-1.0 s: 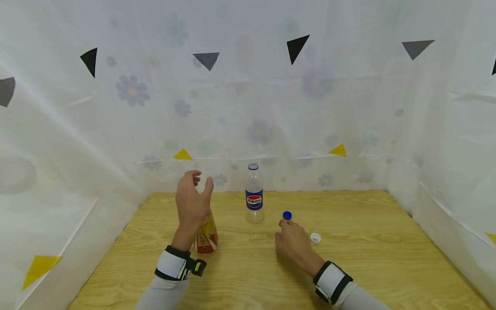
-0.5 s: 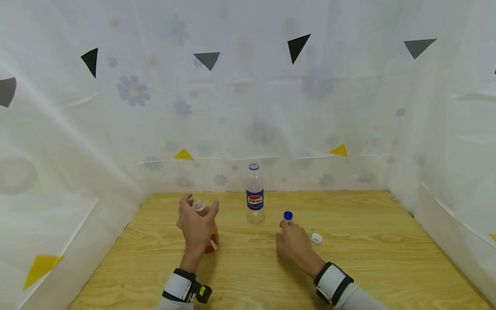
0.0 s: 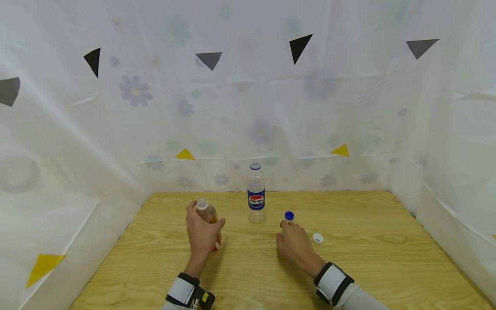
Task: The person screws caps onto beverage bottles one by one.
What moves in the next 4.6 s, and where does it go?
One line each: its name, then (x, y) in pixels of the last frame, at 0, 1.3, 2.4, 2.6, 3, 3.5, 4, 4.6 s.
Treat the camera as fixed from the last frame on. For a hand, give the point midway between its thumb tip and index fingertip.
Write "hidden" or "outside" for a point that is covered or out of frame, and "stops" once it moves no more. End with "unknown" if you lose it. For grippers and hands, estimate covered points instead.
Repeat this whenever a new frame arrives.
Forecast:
iced tea bottle with red and yellow label: (208, 226) (247, 221) (252, 231) stops
left hand: (212, 209) (255, 211) (262, 224) stops
right hand: (282, 231) (284, 231) (284, 230) (284, 230) (285, 230) (285, 226) (301, 213) (309, 235)

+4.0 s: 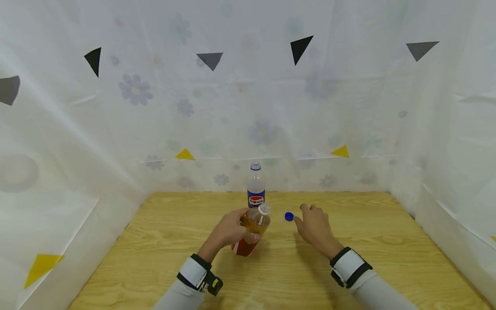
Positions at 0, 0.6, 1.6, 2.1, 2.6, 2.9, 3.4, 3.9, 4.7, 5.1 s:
white bottle cap: hidden hidden hidden hidden hidden hidden hidden hidden (298, 230) (292, 220)
right hand: (300, 214) (308, 236) (312, 235) (306, 230) (303, 227) (305, 231) (300, 225) (304, 230) (298, 231) (290, 220)

